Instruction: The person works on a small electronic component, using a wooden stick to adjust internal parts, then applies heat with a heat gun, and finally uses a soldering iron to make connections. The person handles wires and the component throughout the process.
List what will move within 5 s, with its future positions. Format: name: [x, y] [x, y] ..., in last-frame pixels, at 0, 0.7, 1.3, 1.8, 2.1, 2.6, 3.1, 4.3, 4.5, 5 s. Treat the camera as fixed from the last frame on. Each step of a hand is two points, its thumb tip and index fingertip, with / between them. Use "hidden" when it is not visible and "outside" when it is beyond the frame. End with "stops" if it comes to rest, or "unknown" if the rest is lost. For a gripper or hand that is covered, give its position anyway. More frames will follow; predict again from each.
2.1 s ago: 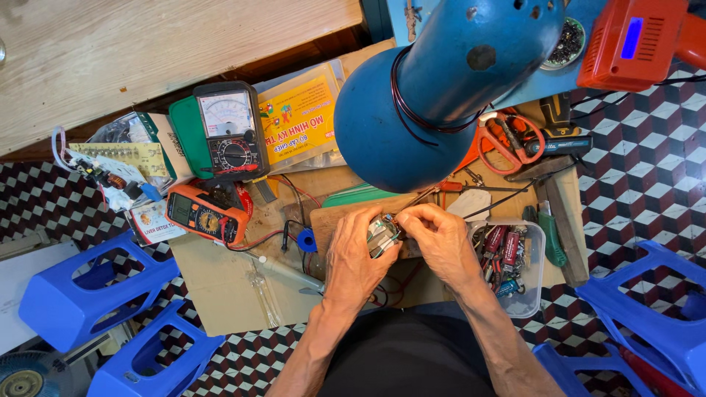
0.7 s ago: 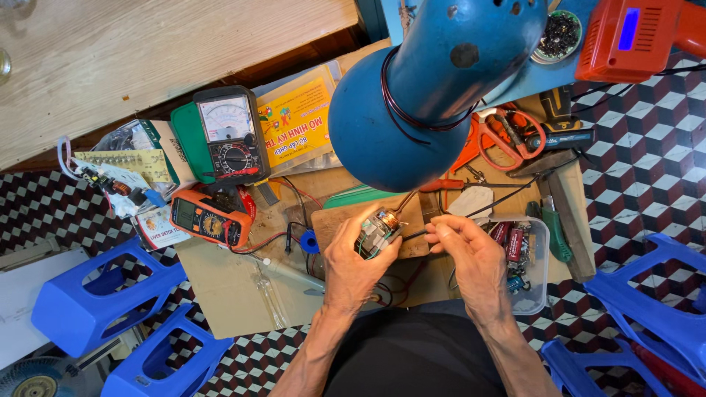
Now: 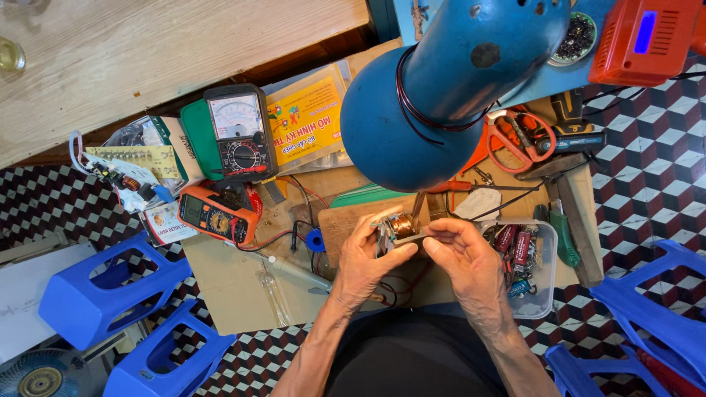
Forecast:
small transformer with copper coil and prongs: [394, 232] [419, 233] [417, 233] [414, 233] [411, 233] [395, 239] [393, 239] [394, 241] [392, 242] [384, 252]
left hand: [412, 249]/[399, 208] [391, 239]/[411, 216] [394, 237]/[411, 219] [388, 234]/[408, 221] [407, 245]/[401, 217] [413, 247]/[390, 219] [411, 252]/[386, 222] [413, 256]/[389, 225] [412, 259]/[387, 218] [402, 269]/[378, 228]
right hand: [431, 246]/[431, 225] [405, 264]/[430, 219] [406, 261]/[429, 221] [400, 258]/[429, 221] [422, 249]/[428, 219] [425, 241]/[420, 222] [418, 253]/[423, 223] [416, 256]/[419, 221] stops

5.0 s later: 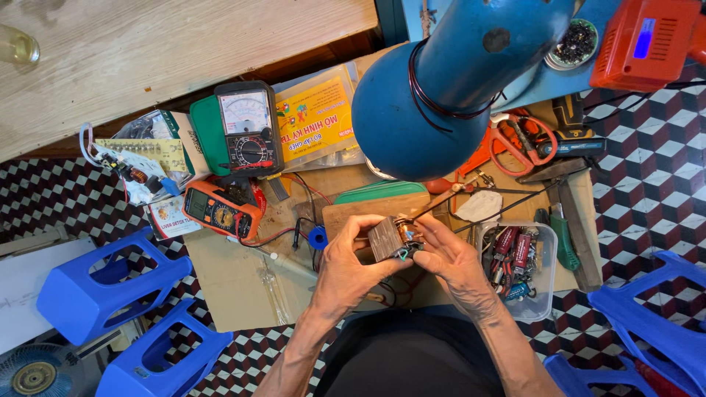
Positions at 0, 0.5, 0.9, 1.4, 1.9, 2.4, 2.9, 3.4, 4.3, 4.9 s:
small transformer with copper coil and prongs: [389, 237] [386, 239] [387, 245] [389, 247] [391, 244] [389, 268] stops
looped grey-white wire: hidden [465, 268] [465, 268] [465, 243] [469, 250] [447, 367] [479, 355] [573, 245] [508, 92] [588, 162]
blue desk lamp: [441, 86] [441, 86] [441, 86] [441, 86] [441, 86] [441, 86] [441, 86] [441, 86] [445, 122] [447, 116]
left hand: [404, 263]/[382, 223] [390, 252]/[374, 222] [390, 257]/[375, 228] [396, 256]/[377, 229] [396, 254]/[379, 224] [417, 325]/[422, 296] [403, 307]/[412, 301] [462, 208]/[370, 94] [494, 151]/[433, 75] [442, 176]/[359, 80]
right hand: [421, 257]/[420, 218] [552, 254]/[539, 233] [499, 286]/[492, 276] [442, 275]/[459, 261] [450, 274]/[458, 261] [447, 351]/[434, 332] [443, 345]/[438, 314] [529, 243]/[501, 227] [490, 129]/[498, 98] [545, 162]/[525, 162]

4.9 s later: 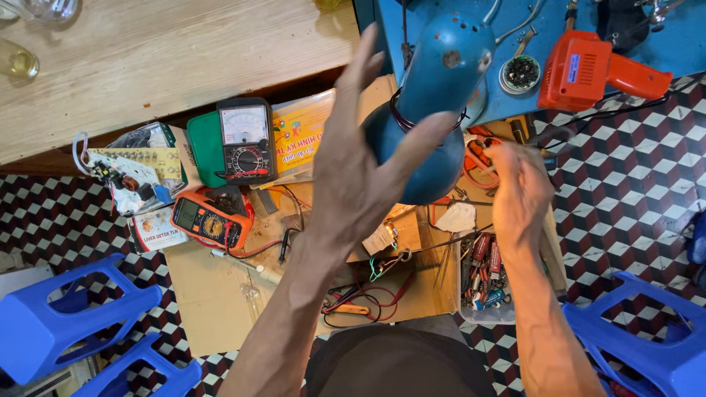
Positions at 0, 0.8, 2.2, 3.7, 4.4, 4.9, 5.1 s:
small transformer with copper coil and prongs: [379, 238] [380, 234] [379, 225] stops
looped grey-white wire: [535, 152] [489, 231] [470, 228] [478, 234] [453, 220] [455, 228] [456, 229]
left hand: [426, 138]/[363, 65] [380, 248]/[371, 212] [379, 239]/[375, 205] [385, 242]/[368, 205] stops
right hand: [503, 156]/[488, 159] [446, 226]/[445, 223] [426, 230]/[420, 224] [431, 231]/[423, 221] [409, 234]/[403, 235] stops

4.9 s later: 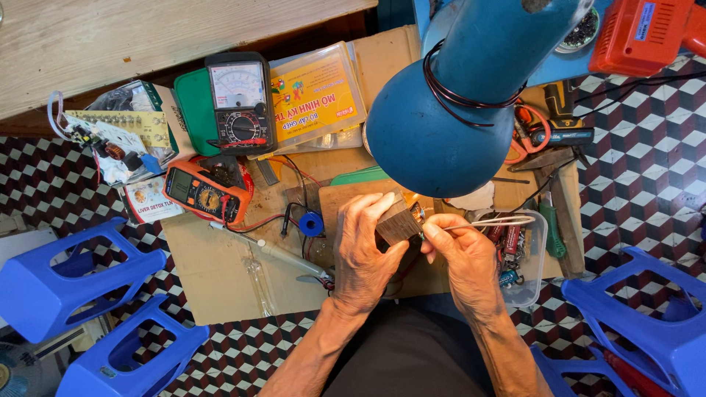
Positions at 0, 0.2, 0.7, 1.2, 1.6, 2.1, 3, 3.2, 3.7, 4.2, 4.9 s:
small transformer with copper coil and prongs: [399, 222] [397, 222] [387, 221] [386, 218] stops
looped grey-white wire: [487, 223] [488, 224] [474, 231] [464, 230] [474, 212] [471, 210] [470, 209] hidden hidden hidden [484, 188]
left hand: [401, 239]/[389, 196] [401, 238]/[385, 198] [403, 232]/[373, 199] [399, 233]/[373, 198] [397, 234]/[372, 197] [399, 233]/[374, 195] [405, 234]/[385, 201] stops
right hand: [431, 229]/[424, 224] [429, 231]/[421, 227] [415, 233]/[411, 228] [414, 231]/[409, 225] [417, 224]/[412, 224] [417, 226]/[410, 228] [415, 223]/[414, 223] [413, 219]/[414, 220] [408, 214]/[405, 224] [412, 217]/[412, 223] [412, 212]/[413, 214]

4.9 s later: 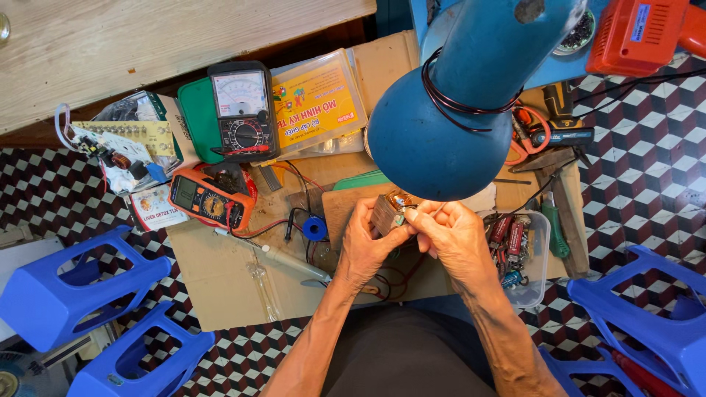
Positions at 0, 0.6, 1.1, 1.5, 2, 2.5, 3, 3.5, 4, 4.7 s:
looped grey-white wire: [488, 185] [511, 217] [480, 209] [476, 208] [477, 207] [475, 210] [475, 212] [474, 213] [488, 217] [492, 224]
right hand: [417, 210]/[417, 213] [467, 208]/[451, 204] [435, 214]/[435, 208] [437, 214]/[434, 209] [437, 213]/[434, 208] [435, 216]/[433, 212] [438, 219]/[438, 215] [438, 220]/[440, 217] [446, 218]/[449, 214] [439, 219]/[445, 216]

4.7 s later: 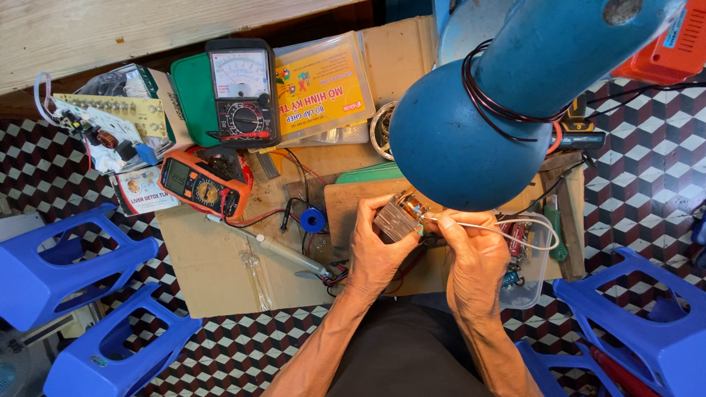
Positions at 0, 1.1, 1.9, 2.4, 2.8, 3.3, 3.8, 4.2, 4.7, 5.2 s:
looped grey-white wire: [502, 227] [504, 223] [502, 225] [506, 218] [509, 221] [512, 225] [516, 230] [511, 237] [504, 225] [465, 231]
left hand: [420, 230]/[392, 199] [425, 222]/[394, 197] [422, 228]/[388, 186] [419, 232]/[396, 197] [426, 236]/[392, 197] [424, 237]/[394, 199] [420, 235]/[391, 205] [418, 234]/[391, 206] [411, 233]/[390, 201] [389, 231]/[380, 201]
right hand: [447, 220]/[452, 217] [445, 209]/[453, 195] [446, 212]/[440, 202] [453, 208]/[450, 192] [455, 210]/[451, 192] [455, 213]/[448, 194] [458, 214]/[462, 201] [450, 217]/[456, 205] [455, 213]/[449, 230] [501, 223]/[487, 227]

